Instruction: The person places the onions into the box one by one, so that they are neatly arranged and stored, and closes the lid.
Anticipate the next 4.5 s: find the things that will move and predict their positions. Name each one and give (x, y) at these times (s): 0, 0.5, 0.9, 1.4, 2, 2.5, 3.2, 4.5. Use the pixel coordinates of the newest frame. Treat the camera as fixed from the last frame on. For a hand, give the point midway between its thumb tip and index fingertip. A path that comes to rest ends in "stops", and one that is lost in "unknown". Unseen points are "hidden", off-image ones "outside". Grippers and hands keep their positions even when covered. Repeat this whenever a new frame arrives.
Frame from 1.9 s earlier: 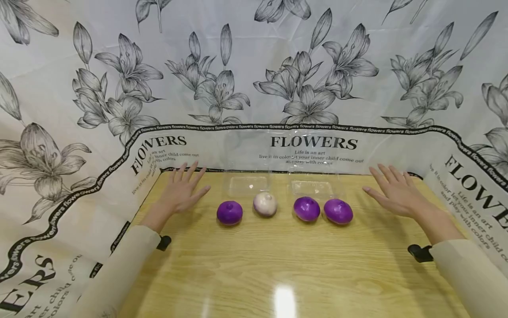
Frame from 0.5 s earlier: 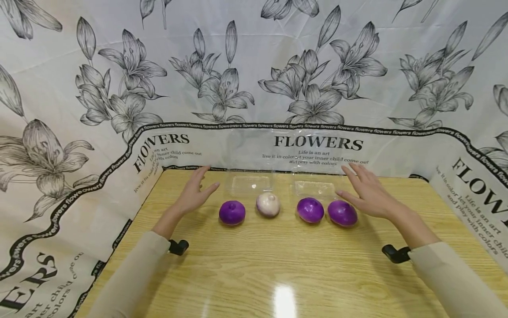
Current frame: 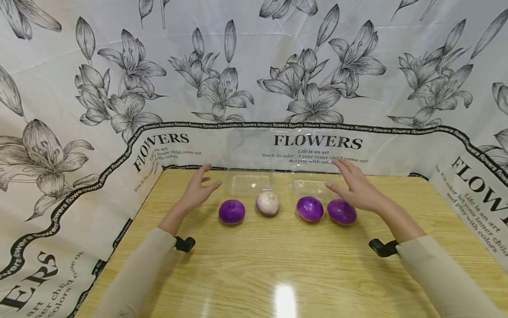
left hand: (224, 172) (225, 171) (228, 174) (231, 179) (233, 180) stops
right hand: (337, 172) (328, 166) (318, 163) (307, 160) (295, 159) (287, 170) (283, 183) (273, 202)

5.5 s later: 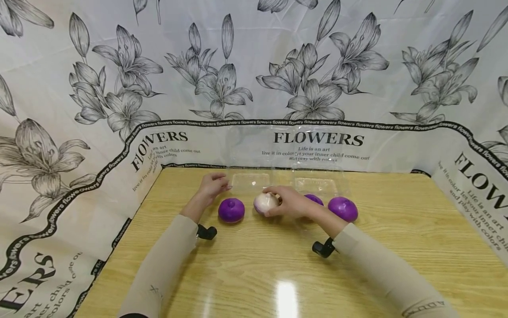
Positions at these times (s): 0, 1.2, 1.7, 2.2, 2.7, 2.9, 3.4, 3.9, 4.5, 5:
white onion: (266, 204) (261, 178) stops
right hand: (272, 202) (269, 177) (266, 174) (265, 174) (266, 178) (266, 178) (266, 177) (266, 177) (263, 181) (258, 195)

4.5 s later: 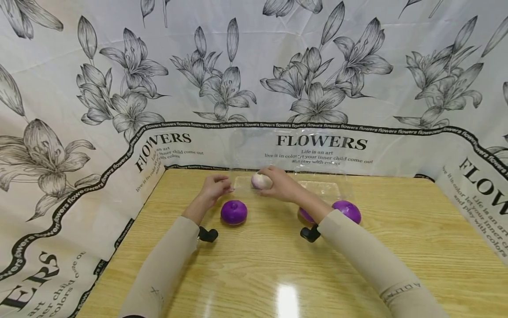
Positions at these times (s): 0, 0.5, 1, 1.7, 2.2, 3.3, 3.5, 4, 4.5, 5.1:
purple onion: (233, 213) (233, 213) (233, 213) (233, 213) (233, 212) (242, 206) (244, 203) (248, 195) (249, 183) (245, 177)
right hand: (266, 183) (261, 197) (249, 207) (241, 210) (240, 210) (248, 206) (250, 203) (255, 195) (256, 183) (252, 176)

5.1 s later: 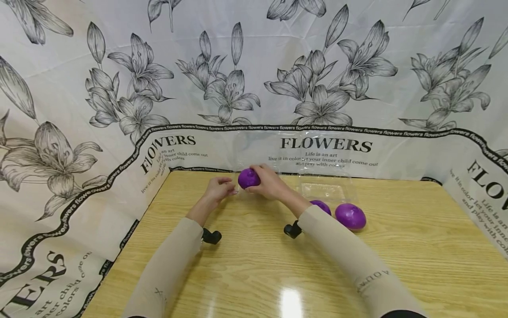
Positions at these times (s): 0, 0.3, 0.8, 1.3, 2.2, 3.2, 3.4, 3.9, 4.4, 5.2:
right hand: (256, 178) (254, 177) (251, 178) (251, 178) (251, 178) (284, 152) (287, 150) (288, 147) stops

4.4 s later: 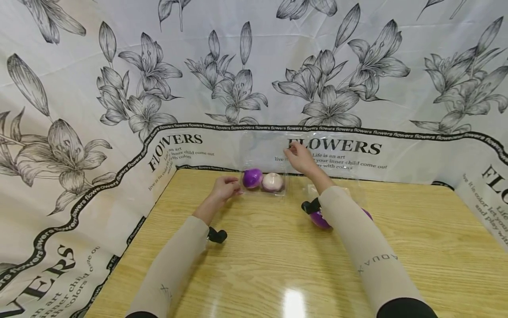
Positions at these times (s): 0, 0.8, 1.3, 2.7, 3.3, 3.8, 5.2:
right hand: (294, 147) (297, 148) (298, 151) (296, 175) (295, 180) (295, 183) (293, 190)

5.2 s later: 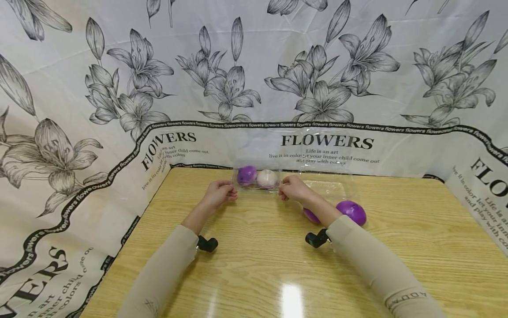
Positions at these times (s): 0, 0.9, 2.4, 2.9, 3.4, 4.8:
left hand: (241, 184) (241, 185) (235, 182) (245, 179) (266, 177) (304, 179)
right hand: (287, 186) (287, 186) (300, 186) (313, 190) (335, 189) (361, 207)

